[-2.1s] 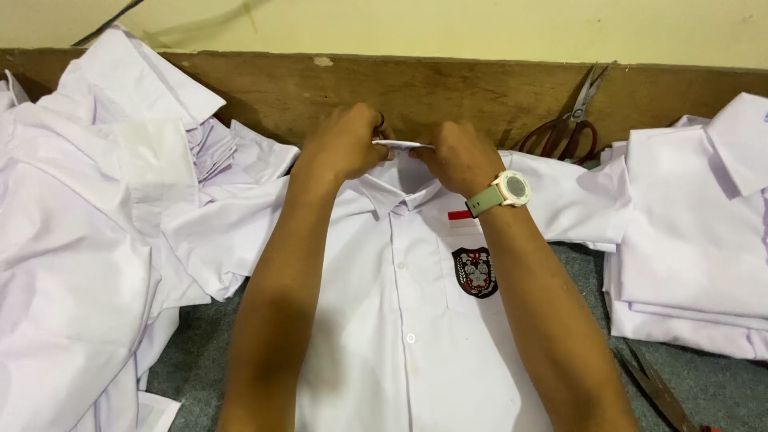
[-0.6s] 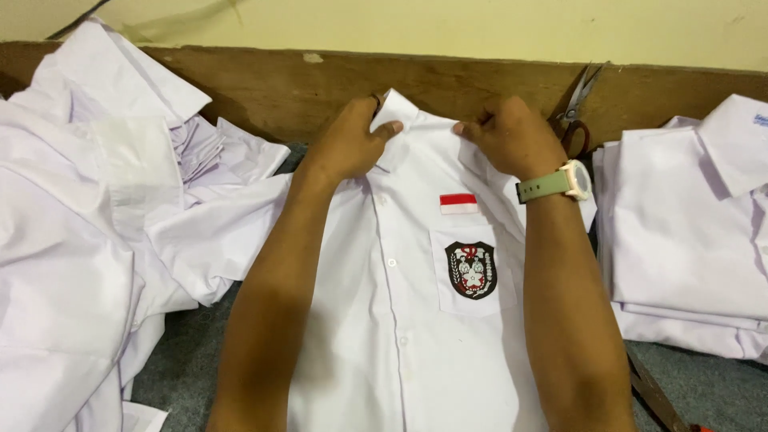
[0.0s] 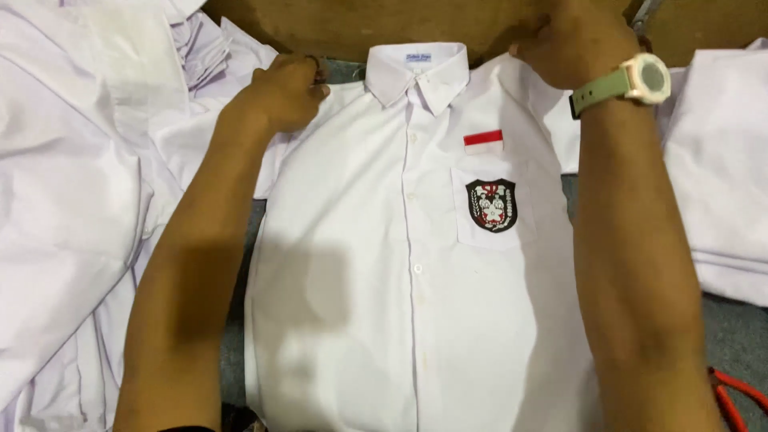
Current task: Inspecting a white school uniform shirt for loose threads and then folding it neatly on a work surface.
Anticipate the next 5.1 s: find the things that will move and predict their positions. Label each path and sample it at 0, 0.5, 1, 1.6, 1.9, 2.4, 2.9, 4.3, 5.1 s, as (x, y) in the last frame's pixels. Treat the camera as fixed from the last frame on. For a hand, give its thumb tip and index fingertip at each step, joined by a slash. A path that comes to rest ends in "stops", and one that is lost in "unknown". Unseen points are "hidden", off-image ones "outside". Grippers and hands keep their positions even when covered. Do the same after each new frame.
white school uniform shirt with flag patch and crest: (418, 269) (415, 255) (417, 204) stops
left hand: (326, 90)/(321, 80) (285, 42)/(277, 45) (269, 5)/outside (408, 274)/(401, 272) (416, 287)/(420, 269) (429, 286)/(425, 274) (428, 287)/(419, 285) (428, 275)/(426, 270) (427, 282)/(426, 273)
right hand: (512, 51)/(533, 50) (563, 27)/(573, 45) unknown

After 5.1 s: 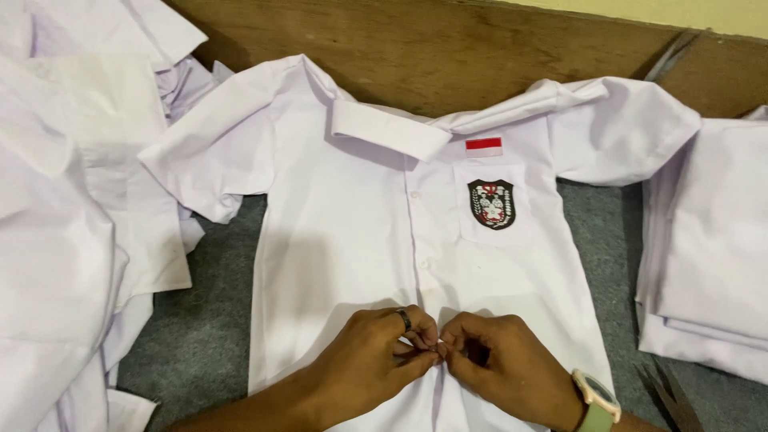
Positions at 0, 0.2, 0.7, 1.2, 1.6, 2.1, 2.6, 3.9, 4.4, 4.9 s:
left hand: (435, 355)/(434, 346) (437, 356)/(434, 347) (436, 357)/(433, 338) (420, 357)/(411, 354) (404, 342)/(418, 342) (406, 338)/(419, 342) (399, 342)/(404, 355) (400, 340)/(408, 352) (399, 341)/(394, 359) (407, 346)/(399, 360)
right hand: (447, 354)/(443, 357) (448, 356)/(445, 361) (453, 356)/(445, 365) (444, 367)/(435, 360) (441, 366)/(432, 356) (439, 366)/(433, 357) (435, 369)/(445, 365) (433, 368)/(437, 354) (429, 368)/(429, 351) (430, 367)/(431, 361)

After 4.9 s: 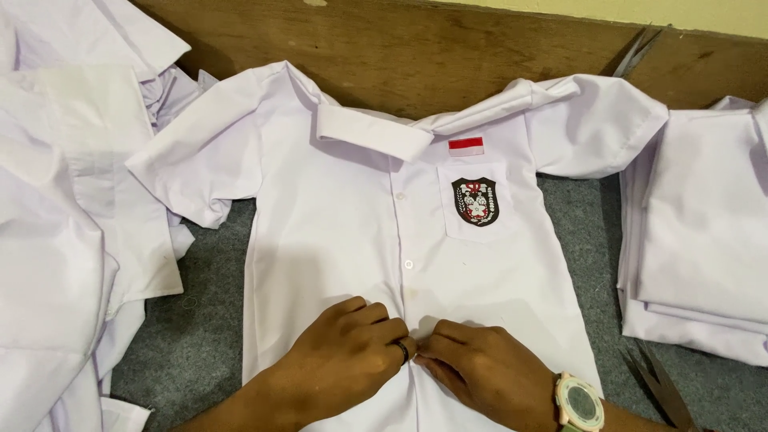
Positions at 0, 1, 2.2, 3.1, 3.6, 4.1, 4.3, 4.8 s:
left hand: (397, 341)/(389, 356) (393, 337)/(388, 355) (396, 333)/(394, 353) (416, 361)/(399, 352) (417, 358)/(406, 346) (415, 359)/(407, 345) (410, 361)/(404, 347) (400, 348)/(392, 351)

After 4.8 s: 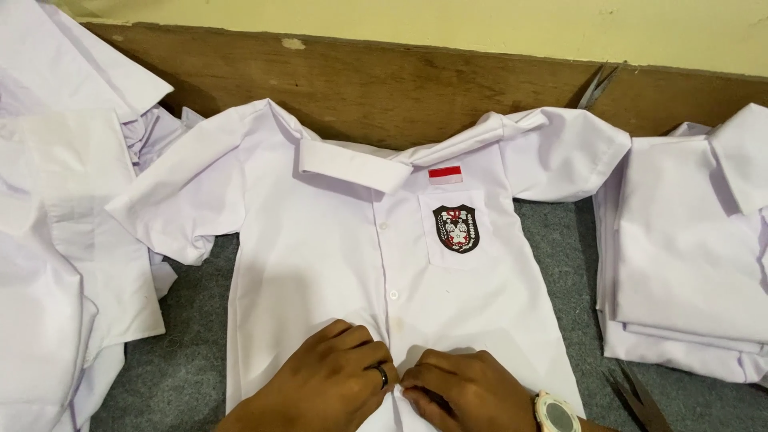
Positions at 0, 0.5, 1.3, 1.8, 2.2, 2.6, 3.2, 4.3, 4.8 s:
left hand: (387, 379)/(379, 382) (395, 388)/(381, 382) (393, 380)/(372, 386) (395, 375)/(372, 385) (401, 379)/(391, 375) (401, 383)/(382, 380) (398, 379)/(370, 386) (388, 373)/(356, 392) (408, 377)/(389, 378)
right hand: (407, 391)/(405, 380) (411, 389)/(404, 383) (408, 401)/(401, 389) (407, 390)/(409, 381) (408, 392)/(407, 382) (408, 393)/(405, 382) (415, 405)/(418, 400) (417, 398)/(420, 396) (424, 393)/(411, 386)

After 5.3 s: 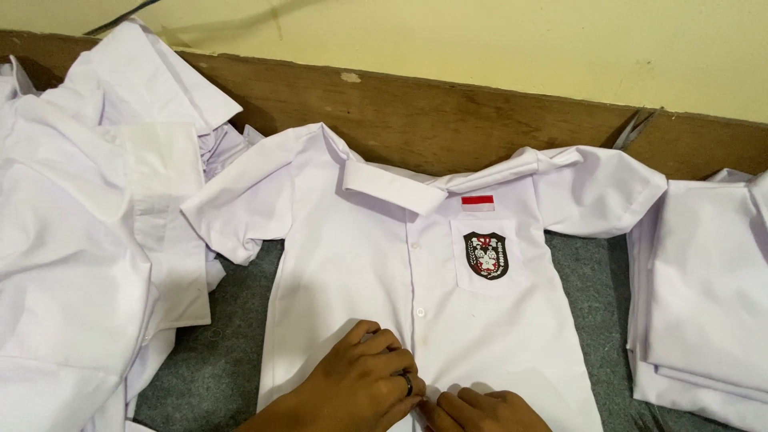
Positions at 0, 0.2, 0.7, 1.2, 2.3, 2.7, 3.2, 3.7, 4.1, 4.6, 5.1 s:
left hand: (423, 394)/(408, 392) (422, 393)/(401, 393) (422, 389)/(406, 391) (423, 398)/(406, 390) (421, 395)/(427, 372) (421, 401)/(425, 378) (417, 404)/(403, 394) (417, 403)/(399, 400) (415, 401)/(402, 404) (427, 400)/(419, 392) (422, 399)/(415, 399)
right hand: (440, 404)/(423, 394) (433, 406)/(441, 402) (431, 403)/(434, 396) (433, 404)/(433, 394) (430, 404)/(425, 387) (427, 402)/(423, 386) (429, 403)/(425, 390) (432, 404)/(428, 389) (435, 408)/(442, 395) (439, 403)/(443, 401) (442, 409)/(438, 402)

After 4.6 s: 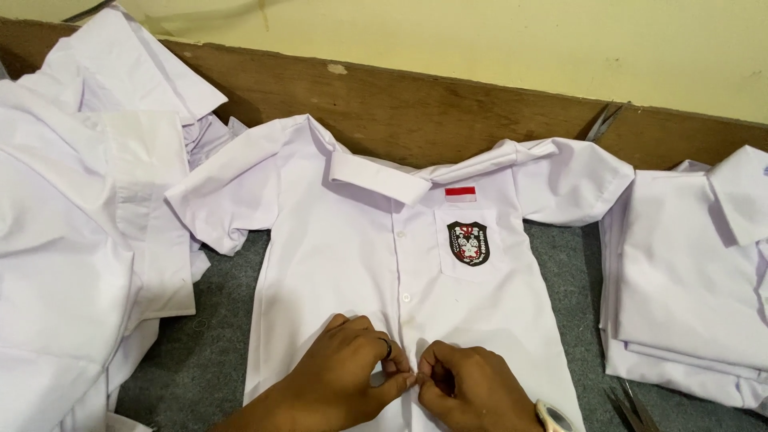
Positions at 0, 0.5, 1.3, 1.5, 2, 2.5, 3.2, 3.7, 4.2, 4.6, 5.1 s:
left hand: (412, 383)/(404, 376) (407, 381)/(401, 382) (399, 380)/(396, 386) (402, 379)/(398, 386) (403, 376)/(397, 391) (402, 379)/(402, 383) (406, 395)/(409, 340) (406, 398)/(417, 367) (383, 385)/(403, 354) (382, 333)/(403, 311) outside
right hand: (424, 386)/(428, 384) (427, 392)/(423, 385) (432, 386)/(435, 390) (419, 385)/(429, 393) (421, 386)/(425, 396) (428, 384)/(430, 399) (423, 389)/(416, 376) (416, 394)/(422, 383) (405, 407)/(391, 377) outside/(385, 387) outside/(392, 388)

